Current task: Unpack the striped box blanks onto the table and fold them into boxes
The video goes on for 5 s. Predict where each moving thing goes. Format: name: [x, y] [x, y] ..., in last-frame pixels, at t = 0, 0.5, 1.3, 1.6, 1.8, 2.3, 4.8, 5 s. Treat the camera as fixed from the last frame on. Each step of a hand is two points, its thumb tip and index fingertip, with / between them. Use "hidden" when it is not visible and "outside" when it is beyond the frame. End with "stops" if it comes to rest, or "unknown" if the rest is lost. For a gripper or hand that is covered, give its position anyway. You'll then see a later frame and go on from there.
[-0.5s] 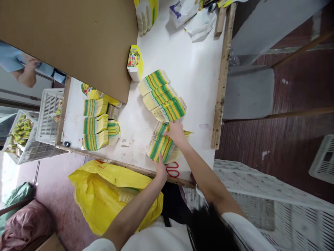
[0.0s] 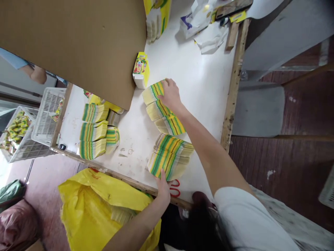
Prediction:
stack of striped box blanks: [164, 110] [166, 108] [179, 92] stops
stack of striped box blanks: [170, 157] [172, 152] [179, 115] stops
left hand: [161, 167]/[157, 166] [167, 162]/[161, 160] [179, 139]/[172, 137] [149, 208]/[155, 216] [117, 215]/[121, 216] [130, 223]/[127, 194] unknown
right hand: [157, 93]/[162, 82] [158, 84]/[164, 79] unknown

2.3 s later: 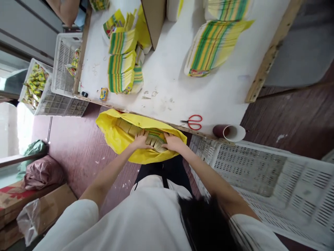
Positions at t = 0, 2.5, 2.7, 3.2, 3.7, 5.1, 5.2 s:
right hand: [161, 146]/[163, 134] [161, 133]/[162, 134] [163, 134]/[162, 134] [170, 138]/[173, 130] [161, 138]/[162, 137] [180, 115]/[185, 120] [180, 116]/[185, 121]

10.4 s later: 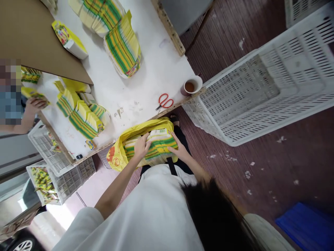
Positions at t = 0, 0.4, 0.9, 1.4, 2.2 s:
stack of striped box blanks: [159, 144] [160, 146] [158, 145] [169, 146] [126, 77]
left hand: [150, 141]/[149, 134] [149, 151]/[145, 141] [145, 148]/[137, 144] [159, 154]/[146, 140] [122, 64]/[112, 43]
right hand: [168, 147]/[169, 133] [167, 154]/[170, 137] [167, 146]/[171, 133] [181, 144]/[178, 141] [139, 83]/[137, 80]

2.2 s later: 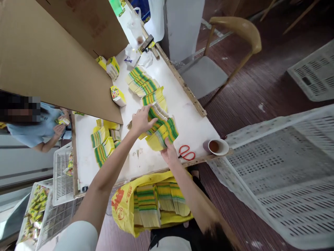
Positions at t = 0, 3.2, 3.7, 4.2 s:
stack of striped box blanks: [157, 128] [134, 124] stops
stack of striped box blanks: [148, 206] hidden [150, 216] [154, 217]

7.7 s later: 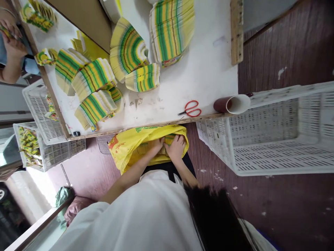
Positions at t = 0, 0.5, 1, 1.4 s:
stack of striped box blanks: [168, 145] [165, 149] [165, 149] [165, 153]
left hand: [164, 137]/[164, 134] [159, 136]/[159, 130] [164, 138]/[164, 137] [158, 152]/[157, 146]
right hand: [166, 142]/[177, 134] [168, 143]/[176, 138] [168, 139]/[175, 135] [169, 148]/[174, 147]

